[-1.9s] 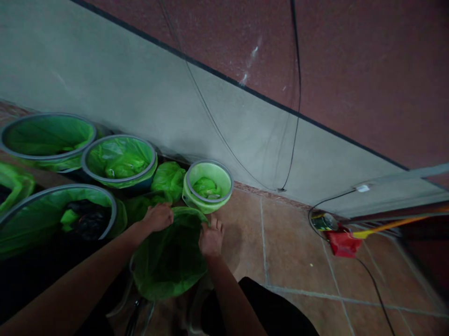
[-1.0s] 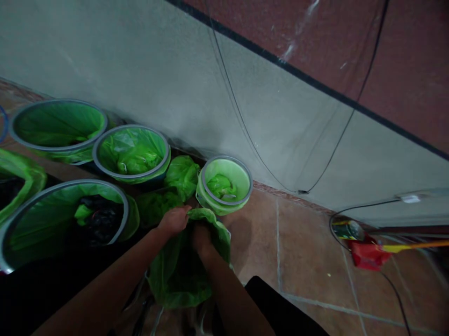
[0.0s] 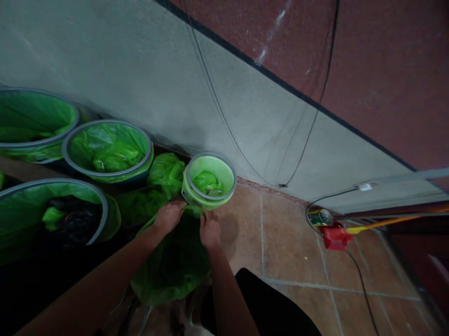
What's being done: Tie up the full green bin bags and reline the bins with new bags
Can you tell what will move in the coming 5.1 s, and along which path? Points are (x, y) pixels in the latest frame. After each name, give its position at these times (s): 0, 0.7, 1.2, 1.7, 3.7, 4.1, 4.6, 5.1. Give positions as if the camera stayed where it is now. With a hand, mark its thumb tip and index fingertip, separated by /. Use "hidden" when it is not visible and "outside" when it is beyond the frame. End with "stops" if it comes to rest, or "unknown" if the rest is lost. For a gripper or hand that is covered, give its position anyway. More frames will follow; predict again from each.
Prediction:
grey plastic bin rim ring: (211, 177) (211, 177) (223, 170) (247, 206) (262, 199) (261, 197) (259, 199) (252, 198)
left hand: (183, 211)/(186, 209) (173, 208)/(175, 194) (149, 204)/(150, 201) (137, 295)/(144, 294) unknown
right hand: (206, 218)/(205, 211) (222, 193)/(231, 196) (237, 195)/(236, 200) (248, 251)/(250, 258) (249, 253)/(253, 262) (247, 252)/(250, 260) (245, 253)/(249, 261) (242, 253)/(244, 258)

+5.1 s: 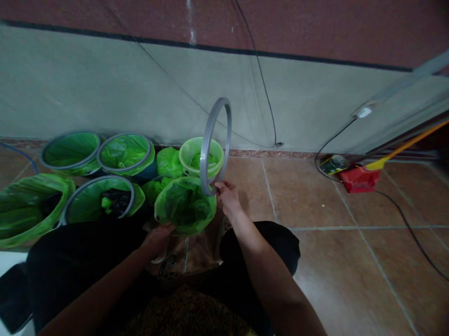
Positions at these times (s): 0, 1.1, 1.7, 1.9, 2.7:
grey plastic bin rim ring: (216, 147) (188, 207) stops
right hand: (216, 184)/(217, 186) (218, 207)/(220, 203) (217, 206)/(219, 201) (215, 204)/(218, 200) (213, 204)/(215, 199)

